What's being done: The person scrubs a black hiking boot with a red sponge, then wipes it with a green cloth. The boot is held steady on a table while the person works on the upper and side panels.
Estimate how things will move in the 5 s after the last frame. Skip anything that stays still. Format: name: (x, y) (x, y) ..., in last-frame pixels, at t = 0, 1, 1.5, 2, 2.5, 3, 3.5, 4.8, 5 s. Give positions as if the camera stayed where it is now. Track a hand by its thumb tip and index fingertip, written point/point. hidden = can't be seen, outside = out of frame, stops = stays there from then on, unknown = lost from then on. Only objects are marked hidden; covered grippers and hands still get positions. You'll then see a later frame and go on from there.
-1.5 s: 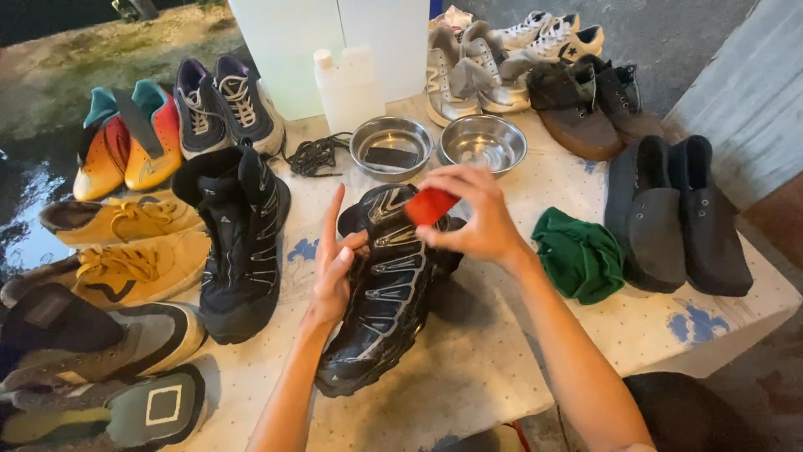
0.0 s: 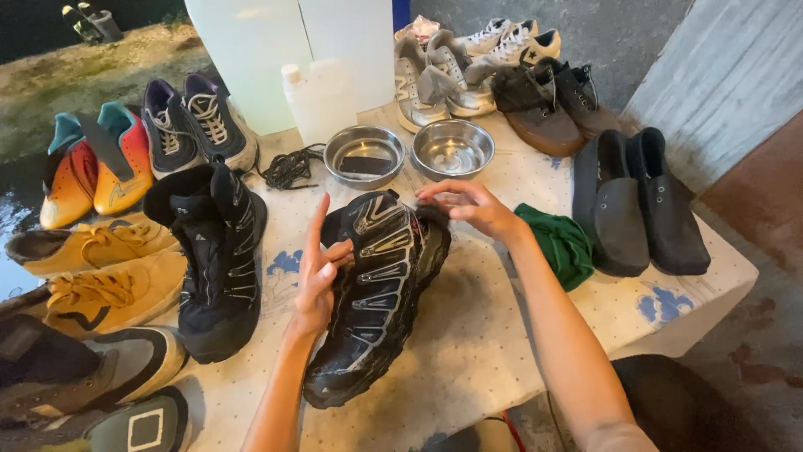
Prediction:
black hiking boot with silver stripes: (374, 296) (380, 297) (376, 291) (366, 288) (364, 299) (376, 296) (351, 267) (359, 281) (362, 280)
red-backed shoe brush with black bristles: (430, 211) (413, 194) (400, 188) (415, 204) (480, 255) (492, 259) (476, 302) (454, 300) (454, 300)
green cloth: (557, 245) (557, 245) (557, 245) (557, 245) (557, 245) (557, 245) (557, 245) (414, 363) (414, 357)
left hand: (335, 268)/(323, 189) (335, 274)/(324, 191) (343, 277)/(331, 202) (336, 268)/(333, 190) (373, 247)/(362, 206) (361, 227)/(353, 207) (351, 209)/(336, 177) (406, 230)/(404, 181) (408, 226)/(402, 179)
right hand: (446, 211)/(421, 192) (419, 180)/(403, 176) (406, 185)/(403, 169) (416, 227)/(400, 183) (482, 267)/(494, 235) (498, 266)/(508, 252) (467, 345)/(490, 261) (414, 369)/(404, 330) (424, 342)/(393, 321)

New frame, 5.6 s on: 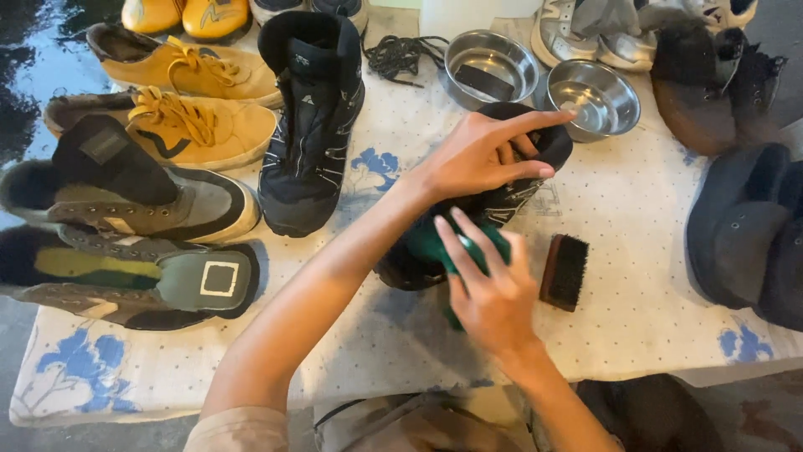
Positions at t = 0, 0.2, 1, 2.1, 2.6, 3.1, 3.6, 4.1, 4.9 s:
black hiking boot with silver stripes: (479, 203) (476, 202) (466, 211) (473, 207) (471, 209) (470, 208) (467, 176) (461, 183) (457, 179)
green cloth: (462, 254) (443, 252) (482, 282) (472, 282) (487, 301) (471, 304) (452, 264) (486, 271) (493, 264)
left hand: (552, 172)/(569, 114) (549, 169)/(565, 112) (547, 172)/(563, 114) (549, 173)/(565, 120) (547, 170)/(563, 122) (544, 168)/(559, 121) (485, 105)/(498, 61) (489, 108)/(505, 68) (482, 106)/(502, 66)
right hand: (452, 251)/(437, 222) (429, 264)/(413, 222) (481, 290)/(439, 275) (480, 258)/(433, 239) (487, 279)/(451, 270) (451, 295)/(435, 289) (439, 267)/(403, 253) (489, 254)/(459, 245) (509, 250)/(462, 250)

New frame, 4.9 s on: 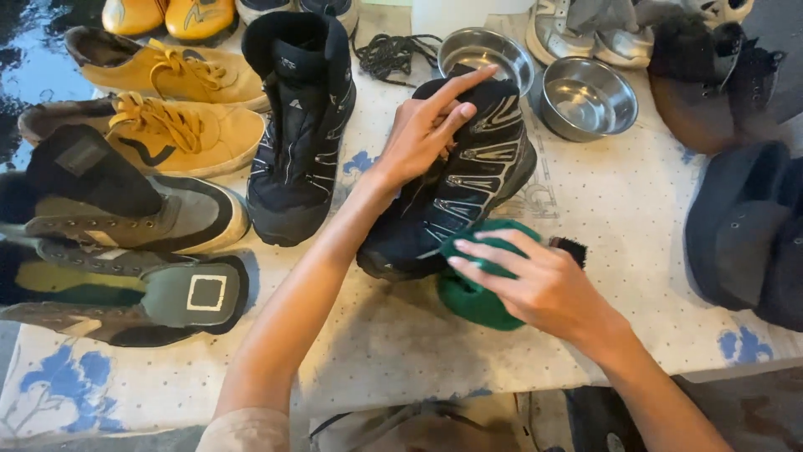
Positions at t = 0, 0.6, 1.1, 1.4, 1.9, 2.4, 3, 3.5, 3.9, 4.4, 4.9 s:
black hiking boot with silver stripes: (449, 186) (448, 186) (454, 176) (449, 181) (445, 175) (451, 186) (449, 179) (451, 167) (454, 191) (446, 204) (445, 208)
green cloth: (487, 274) (472, 260) (463, 233) (459, 239) (472, 233) (456, 253) (446, 246) (448, 231) (483, 258) (534, 138) (505, 106)
left hand: (473, 110)/(493, 69) (480, 114)/(495, 71) (480, 112)/(499, 69) (481, 111)/(497, 68) (473, 103)/(486, 58) (490, 116)/(502, 70) (472, 111)/(486, 64) (471, 103)/(485, 57) (488, 113)/(500, 60) (484, 116)/(513, 85) (502, 122)/(494, 140)
right hand: (503, 259)/(455, 260) (472, 253)/(437, 244) (433, 271)/(431, 212) (469, 249)/(429, 237) (500, 237)/(479, 205) (436, 263)/(432, 236) (418, 271)/(421, 229) (437, 250)/(421, 213) (468, 267)/(475, 251) (563, 130)/(594, 90) (518, 98)/(527, 76)

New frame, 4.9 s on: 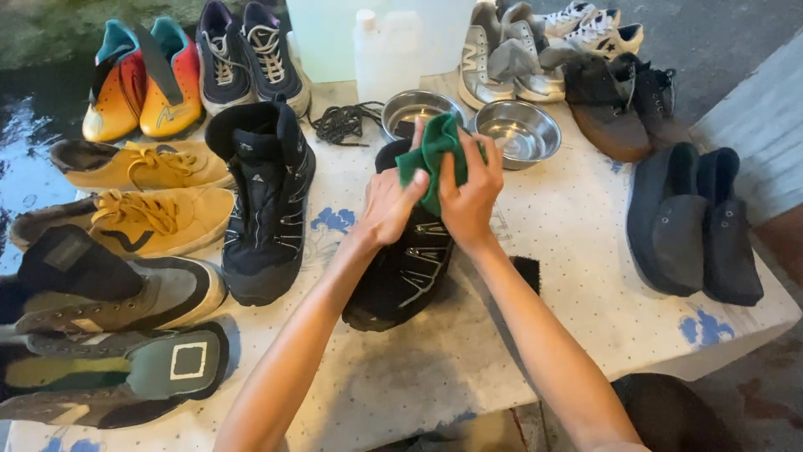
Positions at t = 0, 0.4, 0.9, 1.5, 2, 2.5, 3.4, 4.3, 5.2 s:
black hiking boot with silver stripes: (404, 251) (413, 245) (424, 256) (424, 262) (415, 235) (404, 251) (420, 248) (438, 257) (423, 251)
green cloth: (437, 157) (490, 154) (454, 162) (459, 181) (464, 143) (435, 204) (474, 188) (481, 205) (477, 178)
left hand: (435, 170)/(437, 185) (409, 163)/(416, 118) (442, 196)/(424, 132) (454, 191)/(442, 141) (411, 162)/(411, 128) (433, 160)/(424, 137) (436, 174)/(434, 144) (460, 181)/(457, 146) (434, 181)/(434, 143)
right hand: (446, 149)/(449, 131) (516, 144)/(505, 135) (464, 141)/(468, 138) (464, 162)/(468, 149) (467, 114)/(477, 93) (426, 200)/(440, 171) (475, 171)/(491, 159) (489, 191)/(495, 199) (473, 149)/(471, 152)

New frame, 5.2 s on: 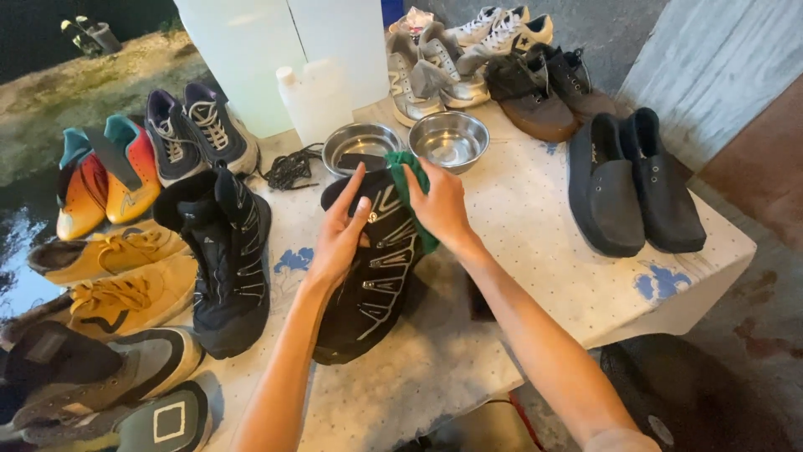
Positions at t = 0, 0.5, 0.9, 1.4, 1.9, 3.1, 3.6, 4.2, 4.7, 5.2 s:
black hiking boot with silver stripes: (371, 266) (367, 262) (364, 260) (366, 259) (364, 257) (359, 257) stops
green cloth: (412, 188) (421, 185) (440, 228) (420, 196) (458, 213) (434, 198) (429, 230) (426, 242) (410, 244) (453, 222)
left hand: (366, 201)/(359, 167) (350, 189)/(351, 160) (351, 183)/(349, 156) (356, 185)/(354, 156) (349, 184)/(346, 155) (346, 181)/(339, 156) (341, 184)/(334, 164) (342, 182)/(333, 160) stops
right hand: (400, 163)/(402, 166) (425, 167)/(416, 142) (432, 216)/(430, 208) (414, 174)/(404, 168) (446, 201)/(444, 189) (437, 204)/(427, 189) (427, 225)/(421, 217) (416, 219)/(416, 220) (391, 259)/(395, 229) (447, 207)/(434, 185)

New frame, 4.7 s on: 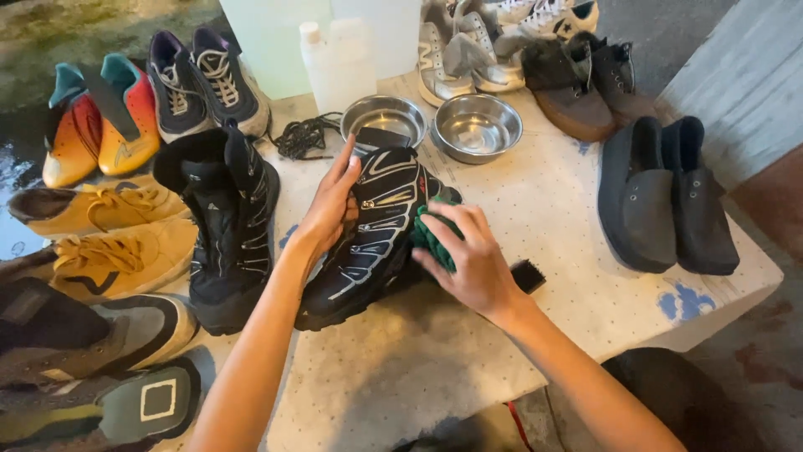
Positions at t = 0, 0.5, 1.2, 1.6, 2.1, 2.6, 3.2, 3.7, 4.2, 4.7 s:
green cloth: (435, 236) (480, 216) (476, 214) (413, 241) (426, 259) (426, 272) (409, 283) (386, 248) (402, 245) (408, 247)
left hand: (355, 155)/(347, 136) (361, 157)/(352, 132) (361, 157)/(351, 130) (349, 154)/(344, 135) (357, 156)/(349, 132) (366, 158)/(358, 131) (382, 165)/(375, 132) (373, 169)/(367, 135) stops
right hand: (413, 250)/(420, 218) (476, 199)/(465, 174) (452, 204)/(444, 199) (416, 242)/(403, 232) (430, 231)/(416, 216) (410, 267)/(398, 265) (420, 306)/(403, 300) (399, 274)/(378, 279) (396, 272)/(386, 280) (401, 279)/(395, 279)

